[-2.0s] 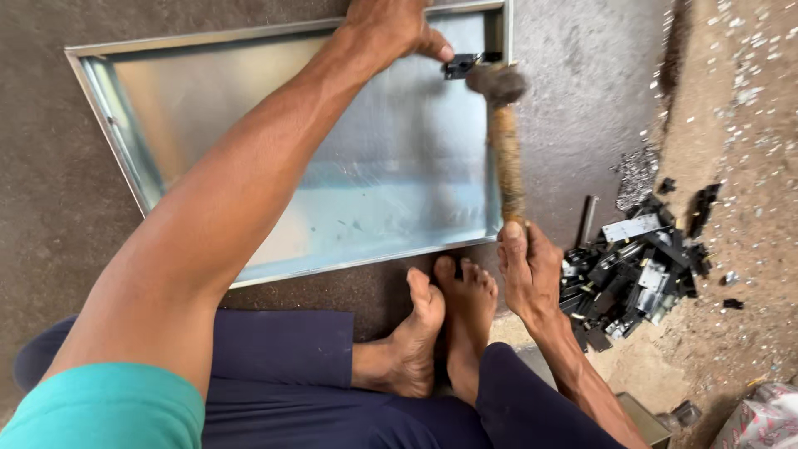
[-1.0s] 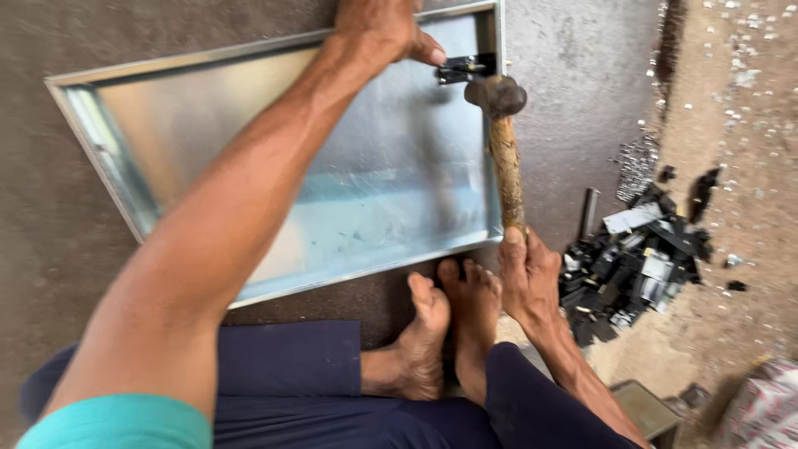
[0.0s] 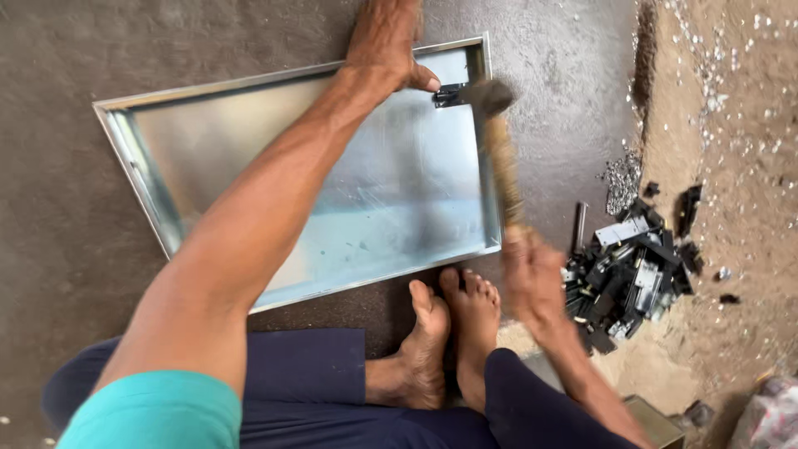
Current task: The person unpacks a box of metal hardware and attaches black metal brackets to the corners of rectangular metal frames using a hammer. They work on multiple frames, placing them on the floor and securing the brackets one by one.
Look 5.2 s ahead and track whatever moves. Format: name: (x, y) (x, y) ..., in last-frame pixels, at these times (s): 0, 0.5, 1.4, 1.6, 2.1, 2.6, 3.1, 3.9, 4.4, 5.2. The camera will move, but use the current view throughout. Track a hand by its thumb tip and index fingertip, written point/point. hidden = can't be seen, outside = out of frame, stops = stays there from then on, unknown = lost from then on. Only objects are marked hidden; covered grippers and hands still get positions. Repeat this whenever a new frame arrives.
wooden-handled hammer: (501, 160) (519, 161) (550, 165) (548, 145) (545, 84) (568, 162) (548, 148) stops
rectangular metal frame with black brackets: (324, 178) (324, 178) (324, 178) (324, 178) (324, 178) (317, 189) (250, 86) (278, 149) stops
black bracket with brass pin: hidden hidden hidden hidden hidden hidden hidden (610, 230) (370, 149) (404, 149)
right hand: (515, 231)/(506, 254) (562, 238)/(536, 243) (631, 216)/(611, 181) (652, 144)/(587, 138) (641, 107)/(617, 82) (569, 200)/(586, 176) (448, 175)/(442, 161) (616, 253)/(608, 223) (612, 176)/(618, 170) (448, 131)/(443, 110)

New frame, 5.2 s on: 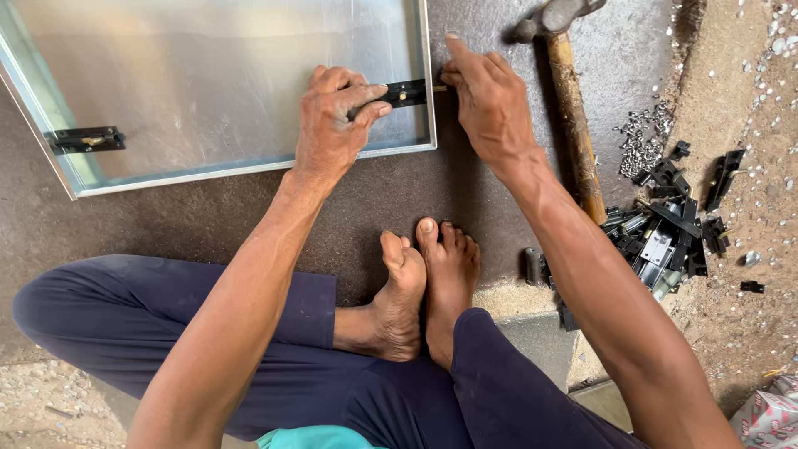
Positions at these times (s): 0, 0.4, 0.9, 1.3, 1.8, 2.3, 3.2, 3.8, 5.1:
wooden-handled hammer: (571, 106) (571, 106) (571, 106) (555, 113) (509, 118) (659, 148) (529, 163) (593, 157) (546, 172)
black bracket with brass pin: (401, 94) (417, 90) (441, 82) (436, 77) (445, 74) stops
thin steel punch: (586, 204) (586, 204) (586, 204) (586, 204) (586, 204) (586, 204) (442, 65) (443, 91) (582, 29)
thick dark metal punch: (532, 266) (532, 266) (532, 266) (532, 266) (532, 266) (532, 266) (532, 266) (532, 266) (454, 53)
left hand: (390, 110)/(387, 92) (407, 107)/(403, 88) (429, 98)/(423, 78) (426, 88)/(419, 80) (430, 88)/(420, 81) (464, 152)/(491, 136) (435, 73)/(451, 43) (429, 83)/(451, 61) (437, 61)/(456, 39)
right hand: (452, 74)/(447, 48) (439, 101)/(450, 100) (557, 133)/(599, 109) (548, 195)/(543, 212) (500, 187)/(502, 213) (612, 231)/(582, 252) (537, 233)/(526, 253) (542, 235)/(538, 241) (556, 236)/(539, 260)

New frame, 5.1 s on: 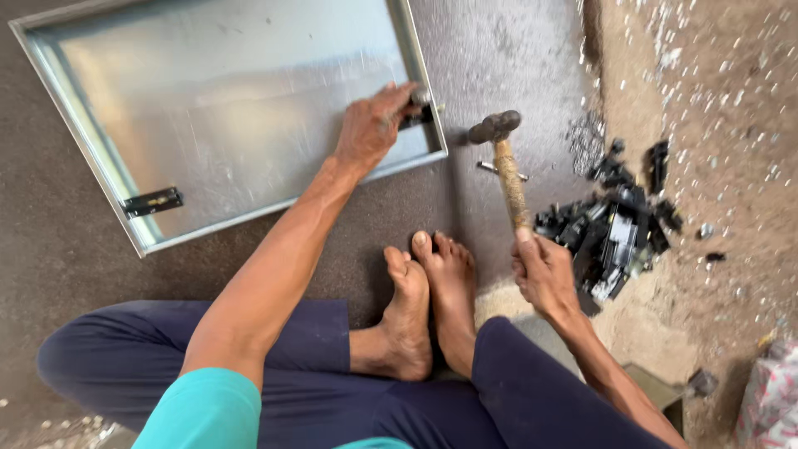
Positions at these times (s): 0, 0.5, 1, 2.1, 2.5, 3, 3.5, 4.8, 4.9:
wooden-handled hammer: (509, 178) (479, 152) (504, 194) (567, 249) (567, 249) (526, 219) (518, 171) (435, 164) (446, 156)
rectangular metal frame with black brackets: (243, 112) (243, 112) (243, 112) (279, 100) (264, 102) (267, 122) (238, 107) stops
black bracket with brass pin: (415, 117) (415, 117) (415, 117) (415, 117) (419, 85) (402, 96) stops
thick dark metal punch: (420, 97) (407, 87) (402, 91) (548, 98) stops
left hand: (405, 108)/(418, 90) (408, 104)/(416, 84) (399, 114)/(407, 95) (386, 178)/(366, 174) (384, 156)/(361, 151) (376, 166)/(361, 157) (373, 168)/(362, 162) (373, 169)/(365, 162) (374, 162)/(366, 151)
right hand: (528, 234)/(519, 259) (499, 211)/(494, 225) (522, 243)/(531, 251) (503, 186)/(502, 181) (424, 174)/(428, 156) (511, 230)/(536, 204) (516, 223)/(525, 216) (469, 221)/(470, 249) (476, 222)/(473, 250)

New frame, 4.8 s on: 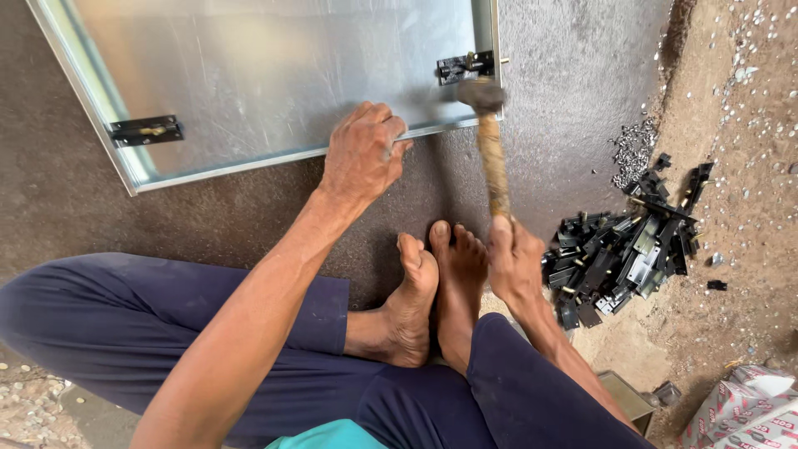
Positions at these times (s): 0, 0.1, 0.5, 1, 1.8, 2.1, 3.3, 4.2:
wooden-handled hammer: (491, 156) (511, 152) (510, 149) (521, 140) (492, 144) (533, 153) (744, 198) (533, 200)
left hand: (409, 142)/(401, 132) (414, 135)/(406, 120) (431, 127)/(411, 109) (419, 142)/(411, 128) (447, 47)/(427, 36) (442, 56)/(423, 40) (438, 51)/(428, 31) (465, 54)/(424, 29)
right hand: (503, 218)/(495, 245) (514, 223)/(501, 249) (514, 221)/(504, 243) (519, 214)/(506, 238) (501, 215)/(492, 222) (518, 225)/(505, 240) (587, 224)/(559, 228) (543, 248)/(549, 255)

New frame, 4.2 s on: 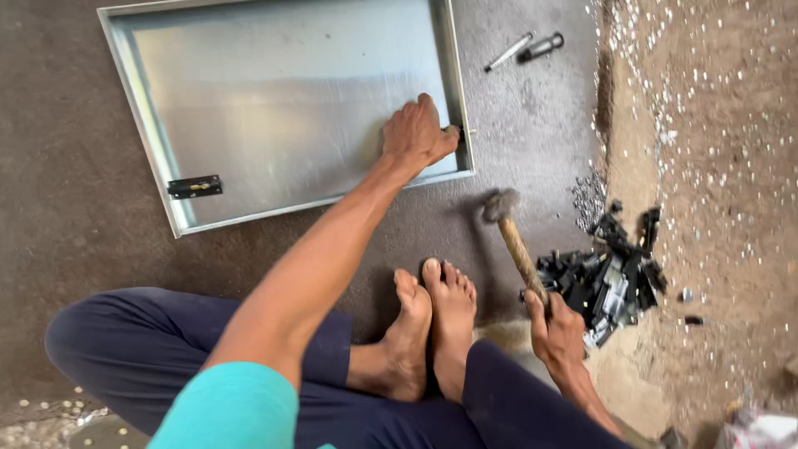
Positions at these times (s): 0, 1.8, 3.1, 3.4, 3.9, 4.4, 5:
wooden-handled hammer: (517, 249) (416, 309) (269, 204) (234, 219) (238, 214) (294, 154) (249, 239)
plain rectangular metal frame: hidden hidden (248, 157) (248, 157) (270, 177) (296, 180) (311, 166)
left hand: (456, 137)/(423, 120) (189, 121)/(172, 77) (154, 123)/(145, 112) (162, 120)/(159, 121) (186, 136)/(175, 133) (198, 120)/(181, 136) (199, 125)/(185, 124)

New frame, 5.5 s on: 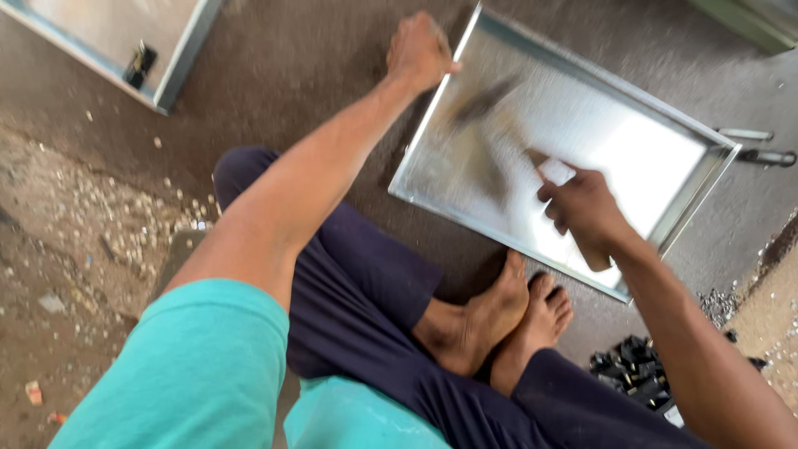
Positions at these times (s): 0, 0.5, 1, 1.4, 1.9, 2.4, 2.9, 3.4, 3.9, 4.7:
wooden-handled hammer: (524, 147) (599, 286) (644, 365) (730, 307) (695, 222) (700, 271) (615, 364) stops
plain rectangular metal frame: (561, 150) (556, 146) (517, 126) (536, 118) (536, 118) (536, 118) (576, 139) (604, 124) stops
black bracket with brass pin: hidden hidden hidden hidden hidden hidden hidden (664, 343) (587, 188) (601, 196)
left hand: (457, 67)/(444, 62) (513, 150)/(517, 129) (571, 248)/(549, 232) (622, 154)/(633, 109) (621, 142)/(635, 112) (614, 140)/(628, 112) (589, 272)/(582, 253) (676, 349)/(666, 317) (577, 194)/(595, 173) (590, 202)/(594, 192)
right hand: (535, 183)/(534, 159) (596, 339)/(627, 321) (649, 419)/(678, 405) (778, 364)/(776, 320) (737, 246)/(717, 229) (741, 321)/(734, 284) (737, 417)/(766, 415) (731, 365)/(718, 361) (734, 333)/(732, 335) (663, 206)/(668, 191)

